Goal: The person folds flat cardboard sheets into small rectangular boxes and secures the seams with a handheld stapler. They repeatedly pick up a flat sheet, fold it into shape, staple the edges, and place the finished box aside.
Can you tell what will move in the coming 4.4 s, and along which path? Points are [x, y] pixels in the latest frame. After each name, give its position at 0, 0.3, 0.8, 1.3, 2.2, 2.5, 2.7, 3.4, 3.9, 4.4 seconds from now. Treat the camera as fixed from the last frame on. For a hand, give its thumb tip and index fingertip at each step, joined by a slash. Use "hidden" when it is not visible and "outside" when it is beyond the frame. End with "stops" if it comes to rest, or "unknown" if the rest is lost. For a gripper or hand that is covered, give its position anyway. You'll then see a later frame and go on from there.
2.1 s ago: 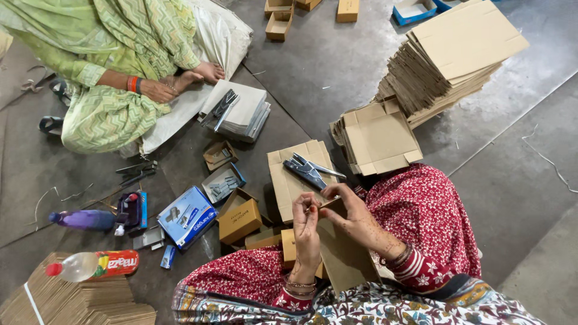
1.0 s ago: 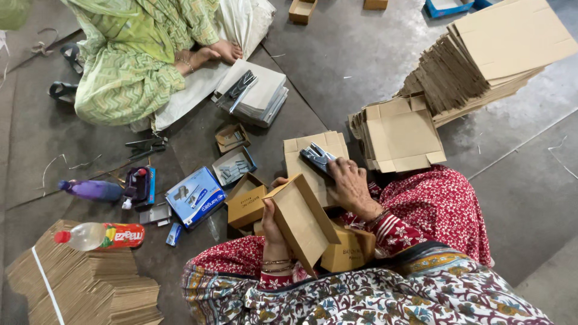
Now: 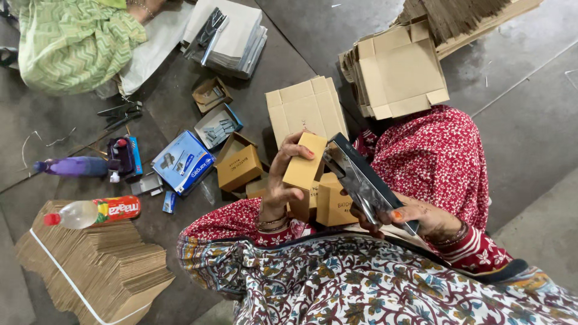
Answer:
small brown cardboard box: [304, 173] [311, 173] [318, 175] [317, 173] [323, 138] [341, 179] [352, 185] [337, 181] [350, 180] [310, 168]
metal plier stapler: [366, 183] [369, 178] [364, 187] [356, 202] [326, 115] [326, 115] [326, 115] [326, 115] [326, 115] [318, 107]
left hand: [299, 197]/[309, 154] [319, 206]/[317, 157] [326, 207]/[324, 159] [325, 202]/[322, 159] [307, 183]/[274, 128] [327, 165]/[331, 136] [337, 166]/[339, 139] [314, 162]/[318, 136] [319, 151]/[336, 134] [266, 148]/[292, 130]
right hand: [395, 213]/[356, 201] [388, 210]/[354, 192] [373, 227]/[350, 203] [363, 240]/[358, 230] [351, 117]/[342, 119] [352, 148]/[353, 152] [358, 149]/[346, 147] [341, 164]/[342, 151] [349, 145]/[352, 138] [319, 117]/[324, 93]

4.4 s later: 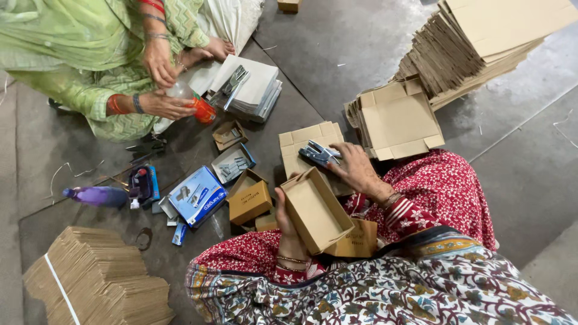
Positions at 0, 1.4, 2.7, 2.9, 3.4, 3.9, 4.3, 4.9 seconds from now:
small brown cardboard box: [315, 210] [272, 196] [286, 228] [292, 229] [299, 237] [301, 247] [309, 244] [302, 235]
metal plier stapler: [322, 155] [326, 183] [304, 191] [292, 199] stops
left hand: [275, 190]/[299, 174] [229, 185]/[248, 165] [253, 242]/[264, 200] [262, 242]/[272, 200] [272, 258]/[282, 199] [265, 258]/[292, 209] [269, 248]/[301, 204] [262, 219]/[287, 202]
right hand: [325, 163]/[329, 143] [348, 176]/[345, 172] [317, 202]/[317, 176] [310, 202]/[305, 183] [304, 207]/[301, 198] [315, 219]/[304, 209] [319, 207]/[313, 196] [311, 200]/[309, 186]

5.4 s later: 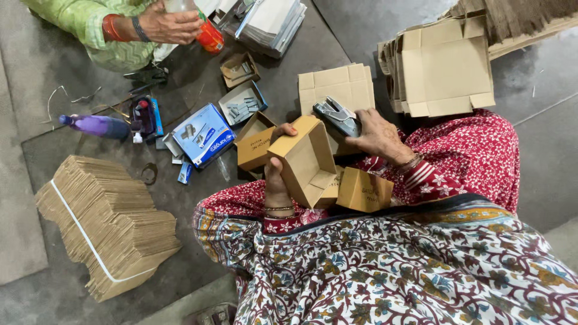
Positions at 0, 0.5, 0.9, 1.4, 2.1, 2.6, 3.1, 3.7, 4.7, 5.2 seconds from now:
small brown cardboard box: [303, 161] [303, 149] [312, 145] [313, 152] [321, 154] [324, 163] [333, 174] [306, 153] [318, 194] [313, 194]
metal plier stapler: [339, 118] [375, 170] [379, 164] [374, 170] [364, 171] [356, 197] [376, 202] [354, 126] stops
small brown cardboard box: [329, 188] [329, 188] [329, 188] [329, 188] [329, 188] [329, 188] [329, 188] [329, 188] [351, 188] [352, 189]
left hand: [273, 162]/[291, 133] [292, 161]/[303, 128] [307, 157]/[316, 122] [309, 172]/[317, 135] [331, 178]/[331, 139] [332, 186]/[335, 147] [351, 190]/[357, 155] [332, 141]/[309, 122] [325, 199]/[331, 165] [328, 207]/[337, 164]
right hand: [344, 140]/[356, 115] [395, 195]/[361, 199] [398, 188]/[368, 180] [397, 202]/[368, 186] [382, 199]/[372, 192] [394, 236]/[361, 208] [396, 226]/[388, 208] [364, 143]/[368, 103] [376, 211]/[377, 163] [363, 212]/[358, 169]

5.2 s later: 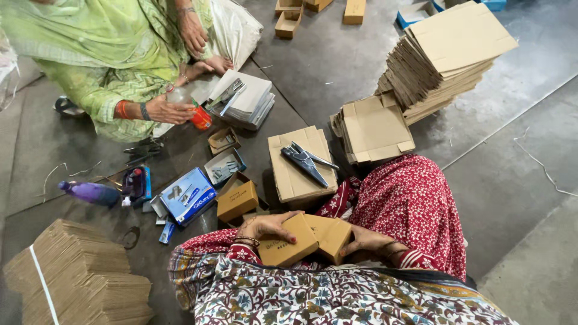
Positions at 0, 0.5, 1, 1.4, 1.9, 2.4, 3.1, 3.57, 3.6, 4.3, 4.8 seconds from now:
small brown cardboard box: [287, 241] [299, 229] [319, 210] [343, 194] [316, 149] [314, 133] [335, 171] outside outside hidden hidden
small brown cardboard box: [332, 239] [343, 233] [352, 234] [385, 223] [372, 176] [378, 147] [369, 197] [329, 12] [329, 12] hidden hidden
small brown cardboard box: [316, 227] [328, 219] [347, 213] [382, 197] [362, 133] [366, 110] [375, 175] outside outside hidden hidden
left hand: [299, 248]/[307, 213] [312, 239]/[315, 204] [323, 231]/[329, 195] [357, 210]/[365, 174] [338, 156]/[345, 106] [336, 136]/[339, 86] [362, 159]/[364, 141] outside outside [222, 192]/[219, 187] [260, 208]/[247, 182]
right hand: [333, 254]/[326, 218] [343, 241]/[336, 220] [356, 237]/[346, 222] [382, 236]/[381, 222] [368, 194]/[387, 138] [376, 169]/[390, 108] [365, 209]/[377, 174] [328, 9]/outside [326, 9]/outside [377, 139]/[387, 118] [446, 199]/[456, 191]

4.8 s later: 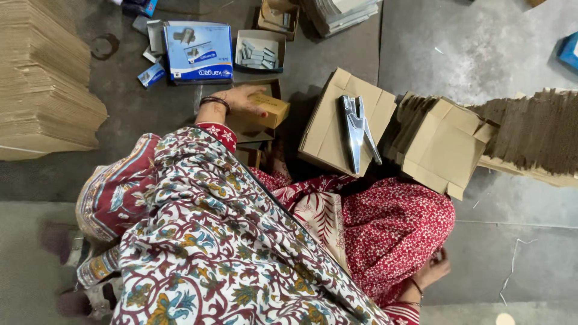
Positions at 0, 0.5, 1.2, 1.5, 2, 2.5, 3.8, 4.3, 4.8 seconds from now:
small brown cardboard box: [266, 109] [253, 86] [263, 138] [225, 121] [228, 130] [235, 126] hidden hidden hidden
small brown cardboard box: [251, 132] [251, 132] [251, 132] [235, 130] [238, 136] [263, 132] hidden hidden hidden
small brown cardboard box: [248, 157] [248, 157] [248, 157] [248, 157] [248, 157] [248, 157] hidden hidden [236, 136]
left hand: [284, 123]/[286, 81] [251, 59]/[253, 44] [266, 116]/[272, 113] [233, 101]/[241, 98] [254, 114]/[255, 114] [252, 105]/[249, 105] outside [219, 147]/[218, 131] [241, 113]/[254, 87]
right hand: [434, 235]/[447, 235] [417, 231]/[420, 228] [416, 230]/[427, 232] [416, 229]/[427, 231] [415, 230]/[429, 233] [416, 229]/[433, 231] [405, 230]/[418, 230] [401, 227]/[411, 227] [400, 228]/[409, 228]

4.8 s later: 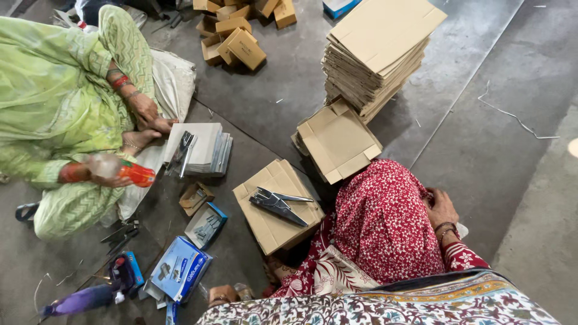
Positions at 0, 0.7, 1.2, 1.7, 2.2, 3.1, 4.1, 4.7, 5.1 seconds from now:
metal plier stapler: [279, 206] [279, 206] [279, 206] [279, 206] [279, 206] [275, 203] [302, 183] stops
small brown cardboard box: [242, 292] [280, 8] hidden hidden hidden hidden hidden hidden hidden
left hand: [236, 270]/[228, 245] [185, 159]/[161, 132] outside/[152, 322] outside outside/[193, 314] [258, 204]/[253, 198] [279, 201]/[235, 187] [290, 212]/[264, 181] [268, 204]/[246, 195]
right hand: [417, 193]/[425, 183] [412, 189]/[418, 178] [418, 168]/[422, 154] outside [315, 188]/[306, 185] [297, 217]/[281, 184] [310, 188]/[304, 182] stops

